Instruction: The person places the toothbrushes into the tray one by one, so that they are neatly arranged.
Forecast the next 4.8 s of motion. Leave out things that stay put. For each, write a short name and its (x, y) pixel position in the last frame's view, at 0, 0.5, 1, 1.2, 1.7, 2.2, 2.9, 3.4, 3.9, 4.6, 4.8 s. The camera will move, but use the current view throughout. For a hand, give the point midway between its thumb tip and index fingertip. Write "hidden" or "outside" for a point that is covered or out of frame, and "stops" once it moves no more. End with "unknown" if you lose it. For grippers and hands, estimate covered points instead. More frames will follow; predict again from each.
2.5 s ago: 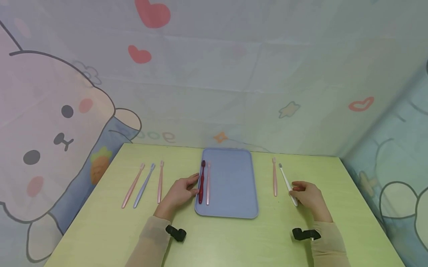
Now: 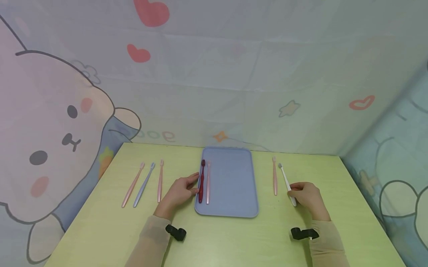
white toothbrush: (288, 185) (288, 185) (289, 185) (288, 185) (288, 183) (286, 179) (278, 178) (268, 180) (261, 180) (254, 184) (253, 182)
right hand: (284, 187) (284, 186) (284, 186) (284, 186) (283, 185) (282, 181) (274, 180) (264, 181) (257, 181) (251, 183) (249, 182)

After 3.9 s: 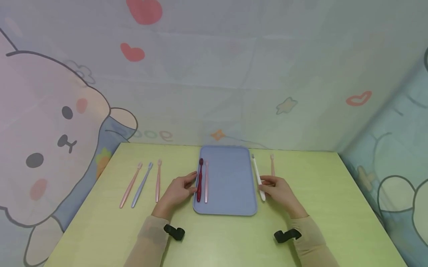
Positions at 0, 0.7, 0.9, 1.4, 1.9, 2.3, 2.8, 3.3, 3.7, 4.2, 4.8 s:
white toothbrush: (259, 178) (252, 182) (251, 181) (240, 183) (230, 185) (223, 184) (217, 181) stops
right hand: (255, 179) (250, 181) (248, 180) (237, 182) (227, 183) (222, 182) (215, 181) stops

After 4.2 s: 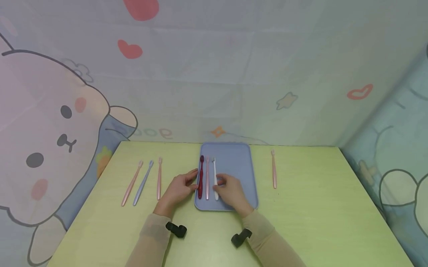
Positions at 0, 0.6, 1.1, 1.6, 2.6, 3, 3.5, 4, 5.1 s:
right hand: (213, 179) (214, 179) (214, 179) (214, 180) (215, 178) (217, 178) (232, 174) (259, 168) (273, 170)

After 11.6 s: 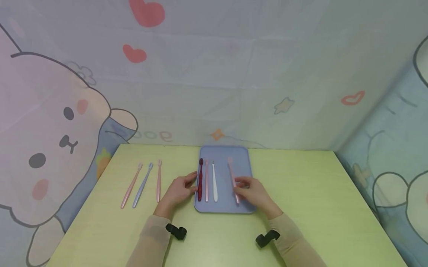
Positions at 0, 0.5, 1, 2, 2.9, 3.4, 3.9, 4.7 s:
pink toothbrush: (233, 181) (227, 180) (224, 180) stops
right hand: (232, 182) (226, 181) (222, 181) (220, 182) (220, 183) (222, 182) (247, 174) (249, 181)

